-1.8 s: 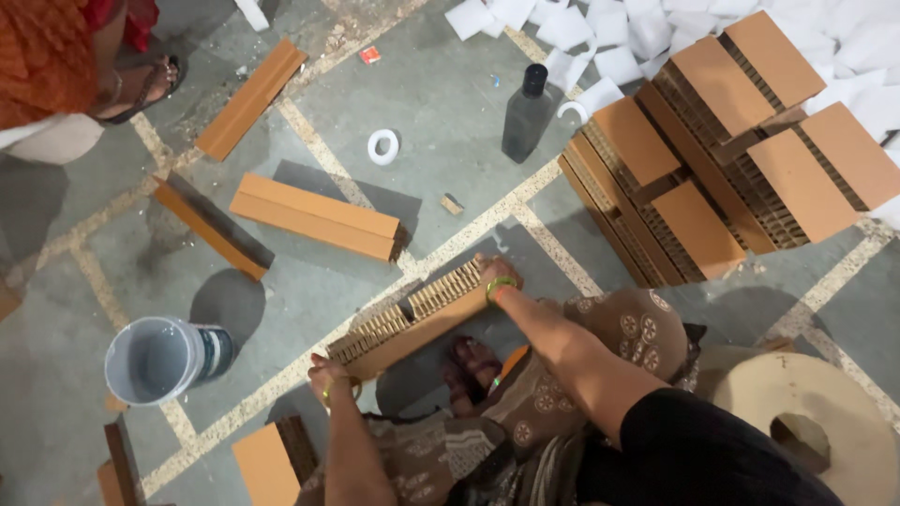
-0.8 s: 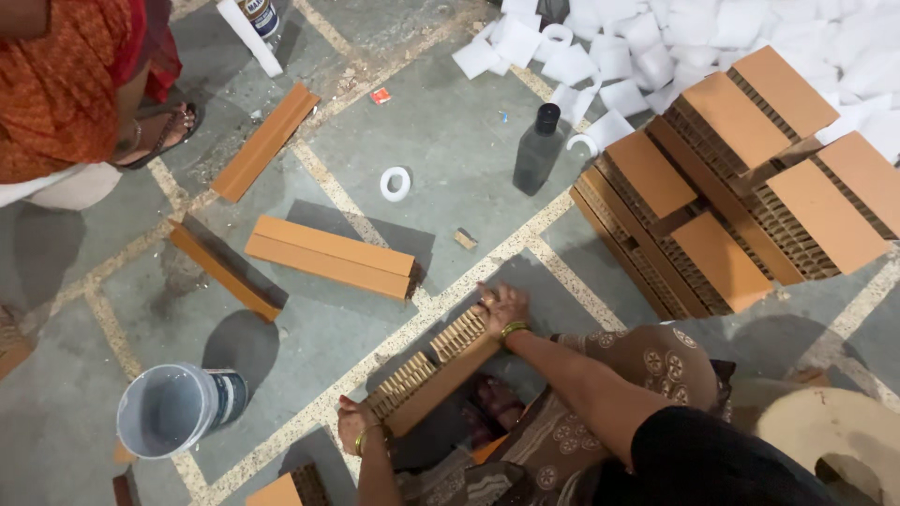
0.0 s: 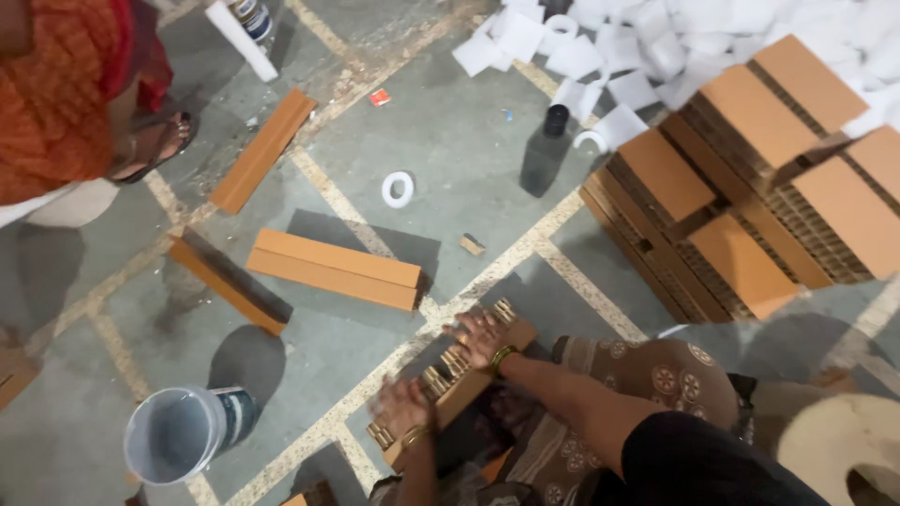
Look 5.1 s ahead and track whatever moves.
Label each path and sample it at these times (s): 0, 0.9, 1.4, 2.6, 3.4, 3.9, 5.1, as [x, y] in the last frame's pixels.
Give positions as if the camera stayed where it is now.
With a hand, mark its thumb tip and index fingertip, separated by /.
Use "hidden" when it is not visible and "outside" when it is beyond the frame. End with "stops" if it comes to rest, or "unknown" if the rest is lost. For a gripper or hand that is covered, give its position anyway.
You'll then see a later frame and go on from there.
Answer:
left hand: [414, 371]/[399, 361] [377, 396]/[358, 390] [440, 366]/[427, 357] [376, 397]/[358, 394] [445, 366]/[429, 350] [362, 416]/[360, 415] [431, 374]/[414, 357]
right hand: [449, 348]/[437, 320] [466, 331]/[453, 305] [436, 364]/[425, 351] [477, 321]/[470, 299] [439, 359]/[426, 341] [484, 309]/[483, 288] [354, 274]/[346, 230]

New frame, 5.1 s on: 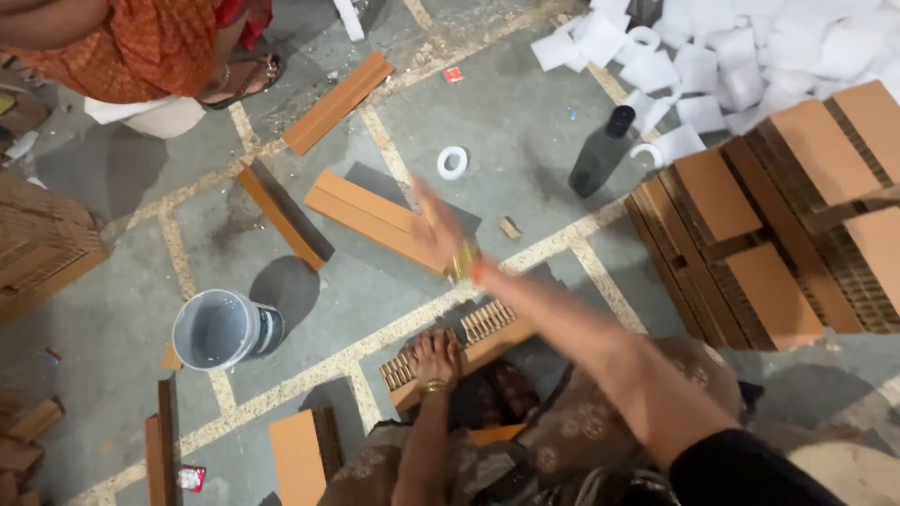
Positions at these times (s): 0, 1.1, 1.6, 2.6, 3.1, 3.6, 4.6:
long honeycomb cardboard block with brown edge strip: [461, 349] [468, 344] [462, 341] [460, 346] [461, 345] [461, 347] [454, 326]
left hand: [452, 337]/[439, 320] [361, 374]/[358, 386] [361, 370]/[374, 382] [356, 375]/[379, 387] [355, 365]/[372, 383] [351, 367]/[353, 383] [377, 356]/[378, 366]
right hand: [411, 221]/[415, 179] [546, 271]/[560, 265] [542, 280]/[544, 287] [538, 273]/[542, 287] [542, 286]/[546, 296] [534, 284]/[537, 294] [520, 278]/[521, 278]

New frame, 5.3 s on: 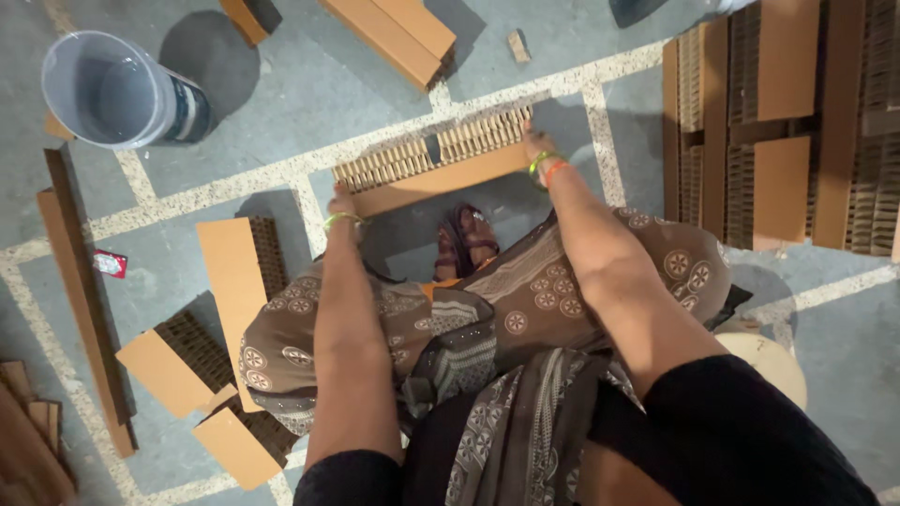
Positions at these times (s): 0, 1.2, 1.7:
left hand: [332, 173]/[343, 197] [337, 145]/[329, 143] [341, 144]/[335, 148]
right hand: [526, 112]/[540, 128] [509, 110]/[518, 105] [506, 106]/[510, 112]

